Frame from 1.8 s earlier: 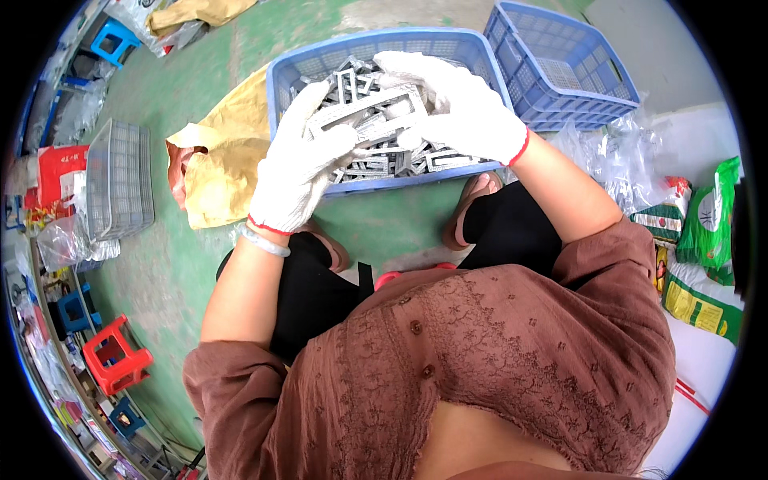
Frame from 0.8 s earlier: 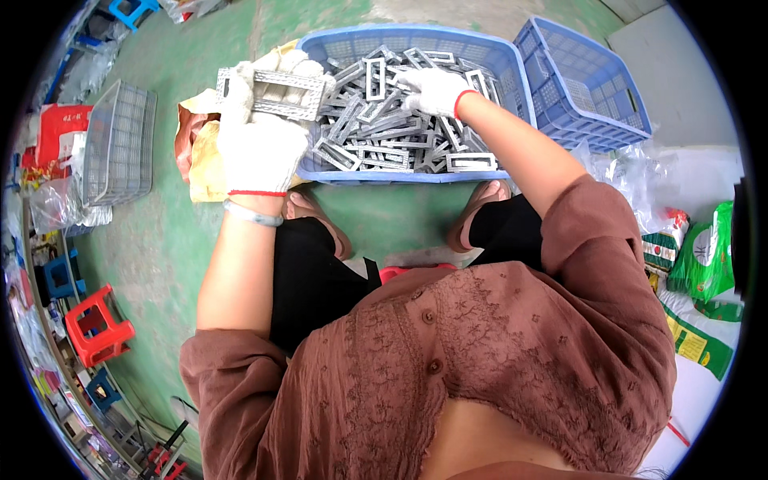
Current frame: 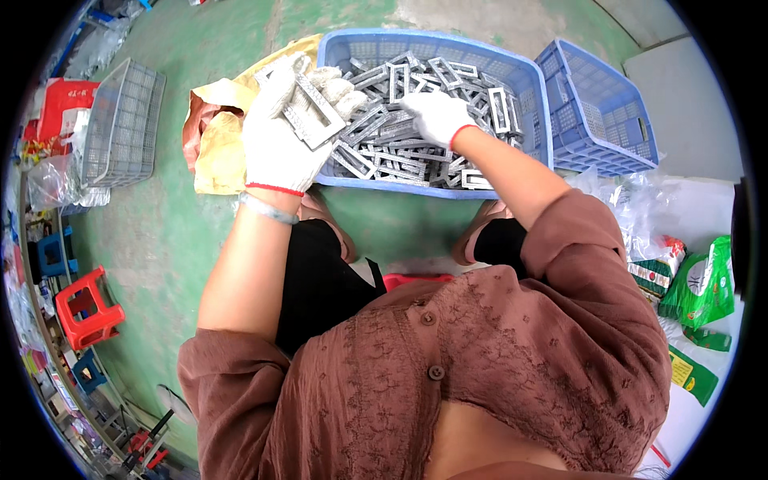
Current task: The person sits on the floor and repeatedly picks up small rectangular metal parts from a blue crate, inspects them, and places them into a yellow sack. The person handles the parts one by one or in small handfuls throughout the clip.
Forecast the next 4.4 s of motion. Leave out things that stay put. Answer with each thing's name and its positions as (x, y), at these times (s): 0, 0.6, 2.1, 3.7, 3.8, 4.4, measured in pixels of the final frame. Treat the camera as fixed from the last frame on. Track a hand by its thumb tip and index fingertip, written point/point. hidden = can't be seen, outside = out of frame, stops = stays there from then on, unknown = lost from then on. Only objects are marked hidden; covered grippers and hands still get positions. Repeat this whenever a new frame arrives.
yellow woven sack: (223, 134) (223, 134) (223, 134) (240, 137) (244, 140) (249, 130)
rectangular metal frame part: (306, 108) (375, 160) (368, 138) (231, 135) (238, 138) hidden
rectangular metal frame part: (406, 110) (447, 109) (443, 118) (223, 112) (236, 111) hidden
left hand: (283, 73)/(313, 66) (370, 93)/(409, 106) (401, 136)/(388, 72) (244, 106)/(240, 104) (257, 109)/(252, 106) (210, 143)/(229, 146)
right hand: (422, 116)/(409, 108) (492, 119)/(479, 77) (502, 135)/(485, 78) (305, 124)/(309, 124) (306, 125)/(309, 126) (322, 95)/(320, 95)

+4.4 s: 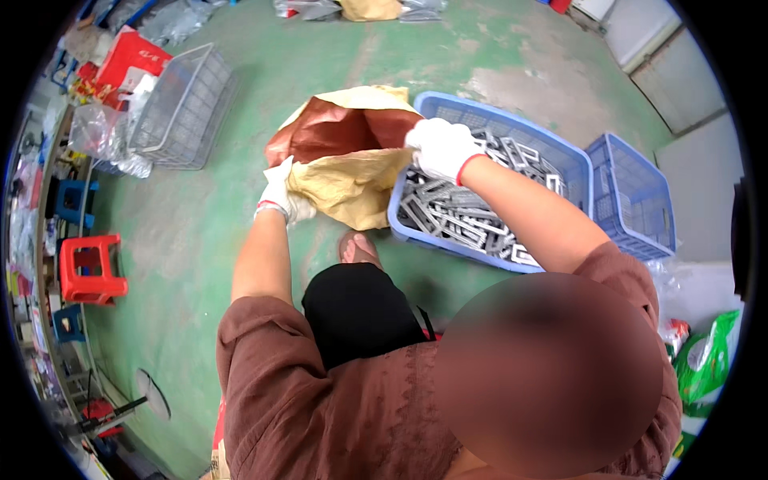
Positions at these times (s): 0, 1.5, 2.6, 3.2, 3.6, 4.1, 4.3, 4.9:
yellow woven sack: (348, 158) (343, 108) (352, 101) (394, 119) stops
rectangular metal frame part: hidden hidden hidden hidden hidden (485, 198) (512, 191) (546, 224)
rectangular metal frame part: hidden hidden hidden hidden hidden (492, 192) (526, 182) (567, 212)
left hand: (287, 156)/(301, 165) (206, 92)/(202, 86) (235, 5)/(225, 4) (523, 203)/(526, 154) (473, 217)/(452, 194) (469, 209)/(446, 190) (496, 213)/(473, 170) (528, 208)/(535, 181)
right hand: (422, 148)/(416, 147) (414, 61)/(397, 38) (500, 109)/(487, 46) (477, 225)/(482, 189) (475, 226)/(481, 191) (486, 223)/(492, 216) (527, 221)/(513, 207) (590, 220)/(563, 208)

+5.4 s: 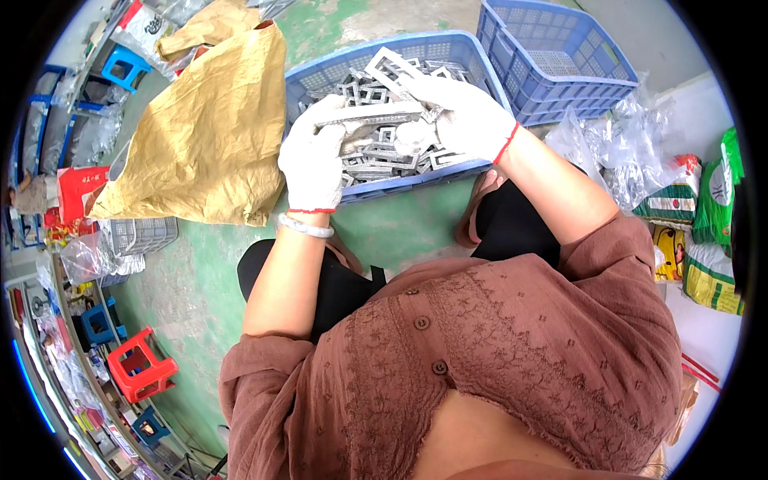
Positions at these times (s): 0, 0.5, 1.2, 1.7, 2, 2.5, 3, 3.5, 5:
rectangular metal frame part: (370, 113) (360, 113) (352, 114) (358, 112) (362, 112) (362, 116) (360, 120) (351, 119) (329, 150)
rectangular metal frame part: (400, 78) (395, 64) (384, 74) (390, 76) (393, 65) (392, 62) (393, 60) (391, 55) (365, 105)
left hand: (337, 124)/(339, 101) (334, 132)/(326, 101) (331, 129)/(327, 111) (342, 126)/(339, 111) (340, 129)/(334, 106) (336, 132)/(330, 102) (337, 136)/(322, 98) (342, 137)/(320, 87) (297, 140)/(344, 84)
right hand: (419, 85)/(390, 86) (403, 82)/(382, 87) (393, 84)/(373, 88) (401, 84)/(382, 90) (400, 79)/(383, 81) (397, 83)/(384, 83) (393, 84)/(386, 79) (391, 96)/(384, 68) (392, 117)/(376, 61)

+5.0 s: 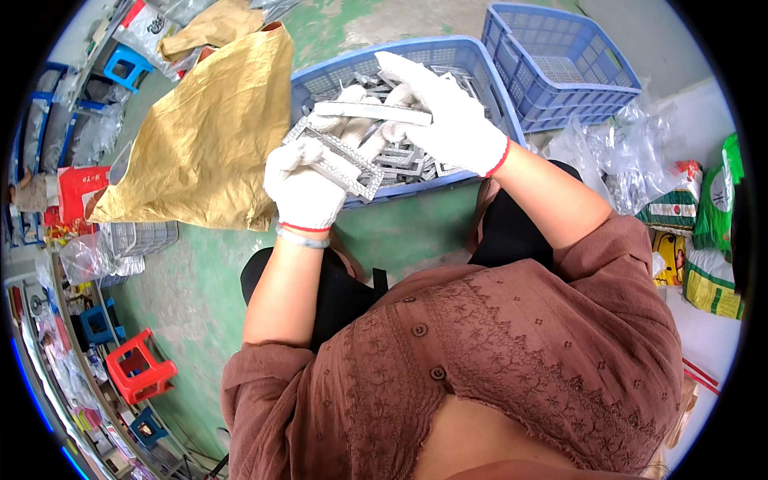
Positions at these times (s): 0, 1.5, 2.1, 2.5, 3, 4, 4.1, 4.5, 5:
rectangular metal frame part: (336, 158) (331, 166) (355, 165) (367, 161) (362, 162) (358, 145) (360, 145) (364, 138) (545, 96)
rectangular metal frame part: (372, 113) (342, 118) (368, 142) (367, 155) (362, 156) (358, 140) (360, 140) (370, 135) (548, 97)
left hand: (304, 148)/(351, 90) (288, 143)/(293, 151) (325, 106)/(357, 97) (321, 94)/(384, 93) (293, 94)/(394, 98) (284, 98)/(370, 91) (282, 100)/(362, 89) (300, 105)/(366, 98) (349, 100)/(381, 112)
right hand: (400, 125)/(383, 67) (388, 127)/(354, 94) (395, 154)/(363, 113) (394, 204)/(361, 163) (391, 209)/(359, 183) (403, 184)/(367, 159) (402, 180)/(370, 150) (369, 189)/(372, 114) (547, 111)/(536, 82)

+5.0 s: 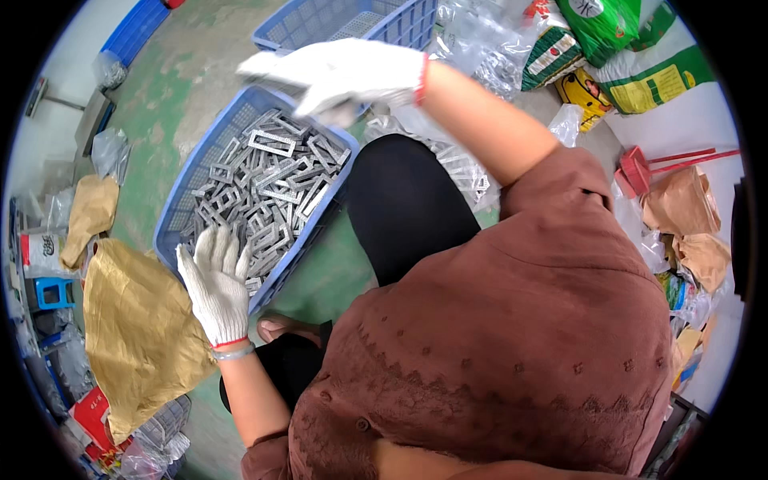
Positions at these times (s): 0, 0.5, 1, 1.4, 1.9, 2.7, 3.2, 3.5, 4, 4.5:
rectangular metal frame part: hidden hidden hidden hidden hidden (205, 254) (173, 256) (167, 240) (188, 241) (191, 230)
rectangular metal frame part: hidden hidden hidden hidden hidden (207, 239) (215, 226) (208, 185) (215, 191) (220, 185)
left hand: (177, 250)/(214, 225) (212, 241)/(240, 232) (211, 235)/(237, 230) (171, 255)/(194, 240) (171, 274)/(185, 255) (168, 263)/(183, 240) (160, 276)/(167, 251) (173, 268)/(157, 253) (169, 283)/(160, 251) (170, 274)/(167, 244)
right hand: (310, 115)/(295, 90) (451, 127)/(450, 117) (429, 110)/(425, 92) (283, 177)/(271, 155) (294, 252)/(267, 223) (225, 265)/(191, 254) (226, 238)/(189, 214) (198, 168)/(180, 186) (193, 187)/(193, 197) (201, 180)/(194, 190)

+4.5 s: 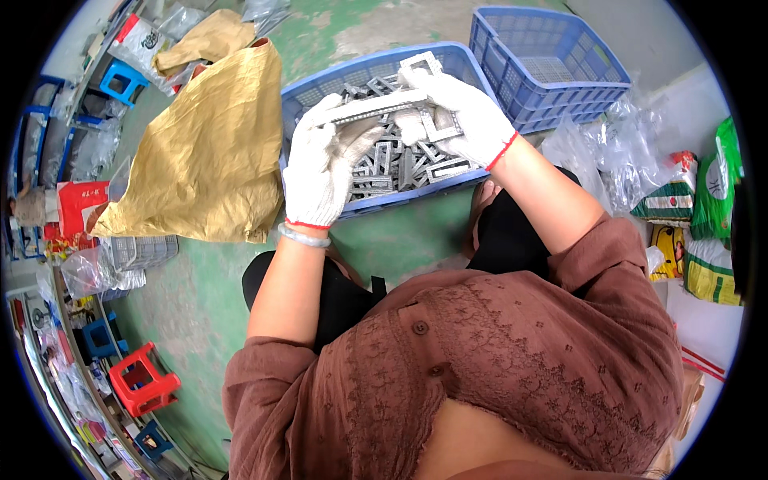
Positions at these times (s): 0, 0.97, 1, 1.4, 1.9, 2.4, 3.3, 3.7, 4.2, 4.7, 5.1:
yellow woven sack: (206, 156) (206, 156) (206, 156) (206, 156) (206, 156) (206, 156) (206, 156) (206, 156) (206, 156) (213, 185) (217, 187)
rectangular metal frame part: (374, 108) (380, 105) (381, 112) (380, 126) (364, 186) (363, 204) (356, 204) (341, 196) (109, 167) (154, 163) (191, 187)
rectangular metal frame part: (431, 97) (436, 94) (438, 92) (429, 76) (395, 128) (397, 145) (372, 123) (354, 133) (97, 101) (160, 103) (209, 158)
left hand: (326, 125)/(335, 100) (344, 124)/(346, 102) (342, 123)/(346, 101) (356, 140)/(331, 96) (321, 124)/(345, 103) (341, 118)/(367, 115) (348, 133)/(333, 98) (310, 135)/(310, 108) (67, 131)/(68, 112) (128, 111)/(134, 103) (196, 144)/(199, 146)
right hand: (421, 80)/(400, 82) (425, 79)/(409, 79) (424, 81)/(409, 79) (419, 96)/(406, 73) (405, 166)/(378, 93) (404, 92)/(373, 104) (412, 132)/(390, 51) (395, 161)/(377, 87) (272, 115)/(235, 66) (233, 170)/(231, 169) (228, 190)/(227, 193)

